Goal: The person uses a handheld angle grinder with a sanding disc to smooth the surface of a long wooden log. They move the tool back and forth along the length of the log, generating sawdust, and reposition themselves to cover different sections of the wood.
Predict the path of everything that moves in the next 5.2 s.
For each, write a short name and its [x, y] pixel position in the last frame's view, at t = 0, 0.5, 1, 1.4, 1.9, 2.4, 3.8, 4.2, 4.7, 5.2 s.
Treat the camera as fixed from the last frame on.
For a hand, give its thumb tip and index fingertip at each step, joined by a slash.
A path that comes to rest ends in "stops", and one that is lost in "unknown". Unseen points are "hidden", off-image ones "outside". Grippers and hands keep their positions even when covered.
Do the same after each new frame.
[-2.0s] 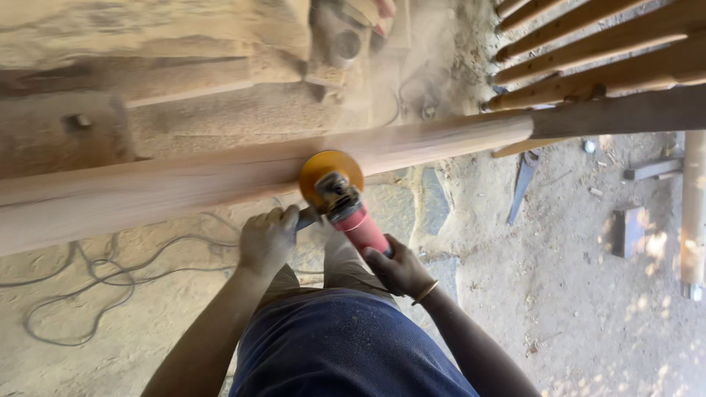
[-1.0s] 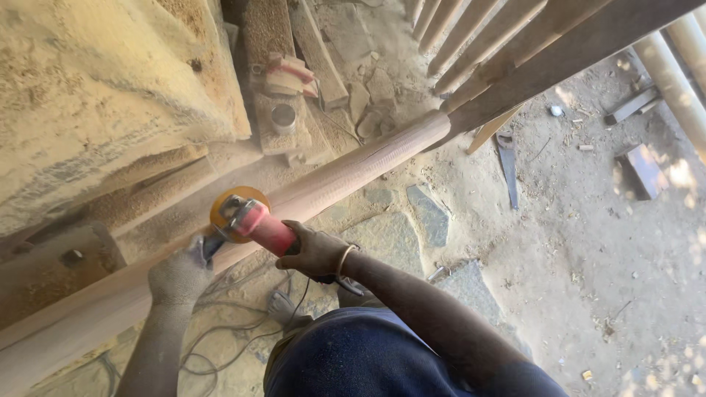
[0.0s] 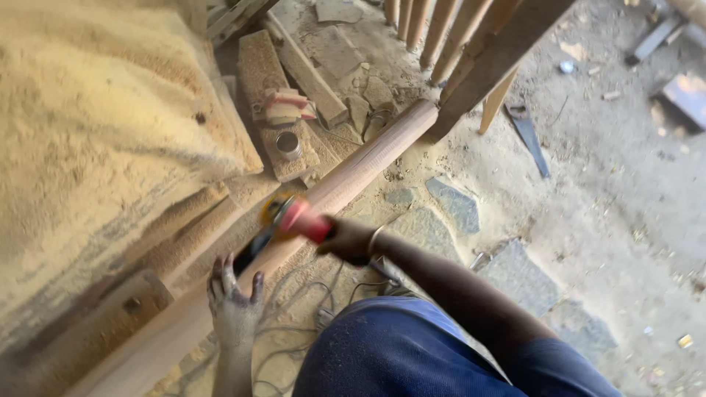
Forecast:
red angle grinder with yellow sanding disc: [296, 217] [298, 183] [307, 191] [273, 241] [373, 164] [280, 306] [406, 250] [592, 141] [491, 175] [584, 129]
left hand: [258, 274]/[228, 259] [258, 217]/[251, 212] [270, 226]/[255, 218] [245, 284]/[229, 270] [342, 174]/[331, 160] [267, 353]/[248, 338] [389, 278]/[376, 278] [515, 149]/[519, 144] [449, 211]/[442, 200] [518, 169]/[509, 162]
right hand: [321, 251]/[315, 224] [326, 217]/[330, 203] [332, 221]/[339, 217] [307, 263]/[311, 242] [376, 196]/[376, 198] [318, 323]/[320, 294] [452, 270]/[442, 242] [624, 173]/[614, 177] [531, 199]/[530, 192] [657, 153]/[634, 147]

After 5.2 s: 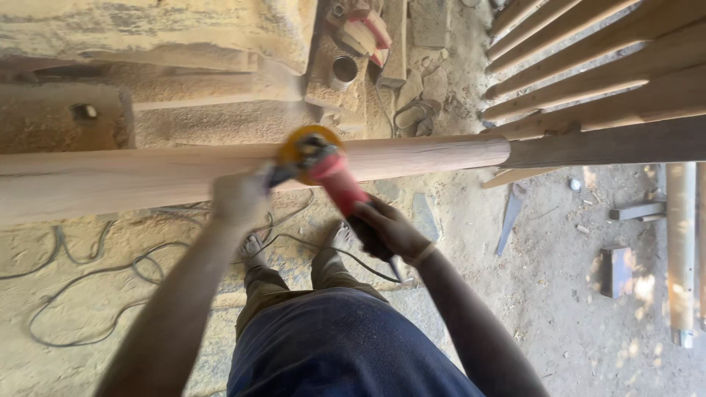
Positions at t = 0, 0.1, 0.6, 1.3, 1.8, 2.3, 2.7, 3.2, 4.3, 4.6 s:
red angle grinder with yellow sanding disc: [330, 171] [381, 178] [359, 174] [208, 210] [377, 167] [193, 179] [256, 137] [405, 147] [381, 118] [208, 40]
left hand: [272, 183]/[268, 173] [325, 175]/[321, 172] [297, 171]/[306, 158] [166, 242]/[161, 233] [323, 152]/[329, 146] [128, 208]/[123, 186] [145, 195]/[123, 171] [135, 281]/[129, 265] [150, 302]/[139, 298] [175, 296]/[165, 295]
right hand: [360, 207]/[352, 200] [410, 218]/[400, 210] [375, 213]/[369, 205] [246, 248]/[256, 215] [364, 210]/[369, 208] [229, 230]/[234, 190] [258, 189]/[271, 163] [391, 162]/[395, 164] [362, 149]/[370, 140] [234, 101]/[230, 76]

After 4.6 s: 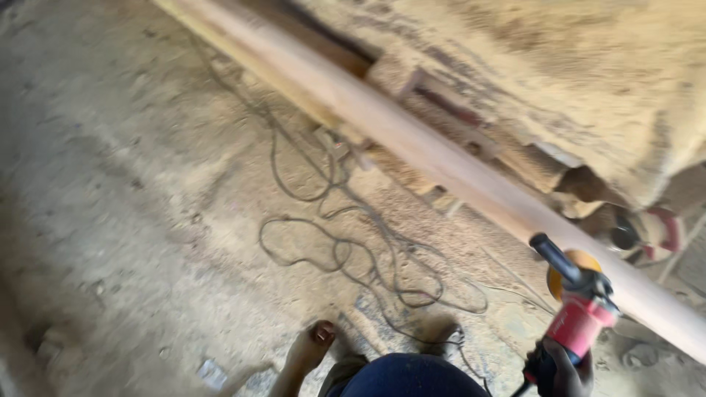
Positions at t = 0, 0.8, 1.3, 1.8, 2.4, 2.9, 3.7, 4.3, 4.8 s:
red angle grinder with yellow sanding disc: [580, 312] [273, 102] [205, 26] outside outside outside outside outside outside
left hand: [331, 335]/[328, 326] [233, 275]/[228, 269] [145, 204]/[144, 206] [83, 110]/[83, 115] outside outside outside outside outside
right hand: [548, 343]/[559, 332] [277, 144]/[286, 134] [202, 66]/[217, 50] outside outside outside outside outside outside

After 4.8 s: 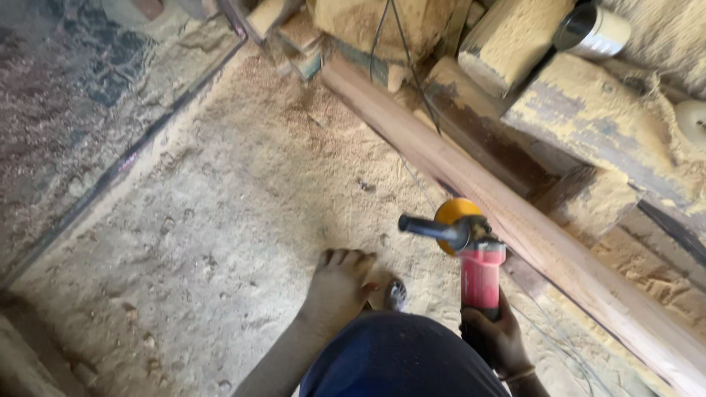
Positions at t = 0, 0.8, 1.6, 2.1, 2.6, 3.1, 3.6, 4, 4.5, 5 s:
red angle grinder with yellow sanding disc: [480, 261] [372, 152] [375, 128] [389, 152] [504, 285] [365, 143] [432, 184] [537, 297] [374, 158] [428, 216]
left hand: [385, 289]/[380, 253] [327, 158]/[324, 147] [331, 128]/[327, 123] [353, 138]/[352, 136] [468, 231]/[464, 230] [326, 132]/[324, 130] [400, 155]/[397, 156] [511, 238]/[499, 240] [336, 145]/[330, 148] [386, 186]/[390, 181]
right hand: [467, 315]/[479, 282] [368, 195]/[393, 163] [380, 155]/[392, 147] [404, 180]/[397, 178] [499, 334]/[463, 329] [383, 168]/[372, 170] [442, 215]/[420, 220] [527, 346]/[496, 334] [385, 190]/[386, 186] [429, 260]/[435, 254]

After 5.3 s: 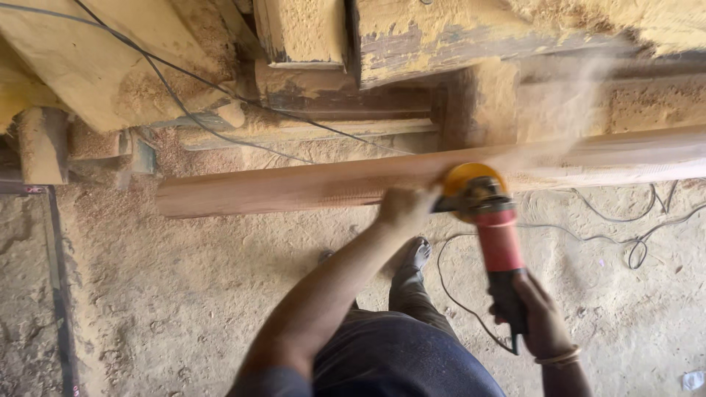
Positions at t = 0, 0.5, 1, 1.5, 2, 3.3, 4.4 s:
red angle grinder with yellow sanding disc: [494, 224] [396, 192] [309, 167] [559, 210] [327, 202] [520, 240] [287, 207]
left hand: [435, 189]/[430, 190] [331, 191]/[333, 182] [258, 173]/[256, 171] [495, 171]/[490, 173] [263, 209]/[264, 199] [470, 214]/[461, 212] [244, 232]/[237, 237]
right hand: [522, 276]/[503, 265] [433, 237]/[420, 228] [349, 197]/[334, 197] [591, 256]/[547, 263] [373, 240]/[360, 241] [533, 278]/[514, 277] [324, 237]/[343, 241]

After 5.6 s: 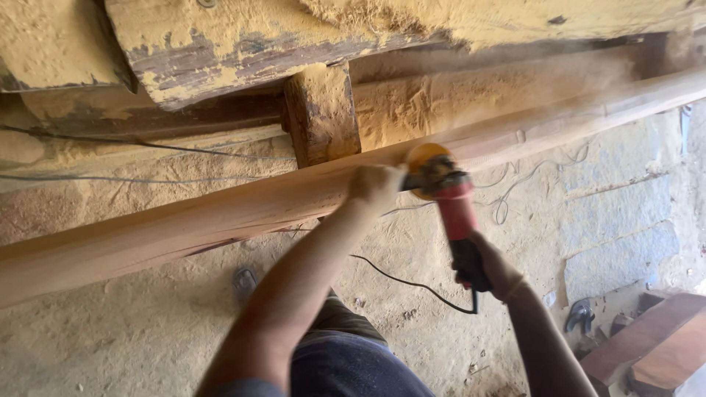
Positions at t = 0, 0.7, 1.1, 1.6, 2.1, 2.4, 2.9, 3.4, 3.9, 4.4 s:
red angle grinder with yellow sanding disc: [452, 196] [200, 204] [422, 188] [402, 157] [131, 191] [285, 168] [494, 156] [165, 218] [201, 188] [475, 179]
left hand: [396, 175]/[390, 182] [141, 243]/[130, 247] [356, 182]/[357, 173] [337, 147]/[335, 146] [38, 235]/[54, 215] [207, 187]/[213, 180] [428, 135]/[429, 133] [99, 256]/[96, 246] [141, 212]/[141, 211] [407, 154]/[409, 154]
right hand: [471, 231]/[455, 250] [248, 241]/[250, 245] [454, 229]/[438, 236] [435, 190]/[421, 212] [178, 213]/[185, 236] [335, 196]/[320, 228] [535, 183]/[492, 211] [223, 236]/[224, 260] [253, 220]/[243, 246] [507, 216]/[479, 220]

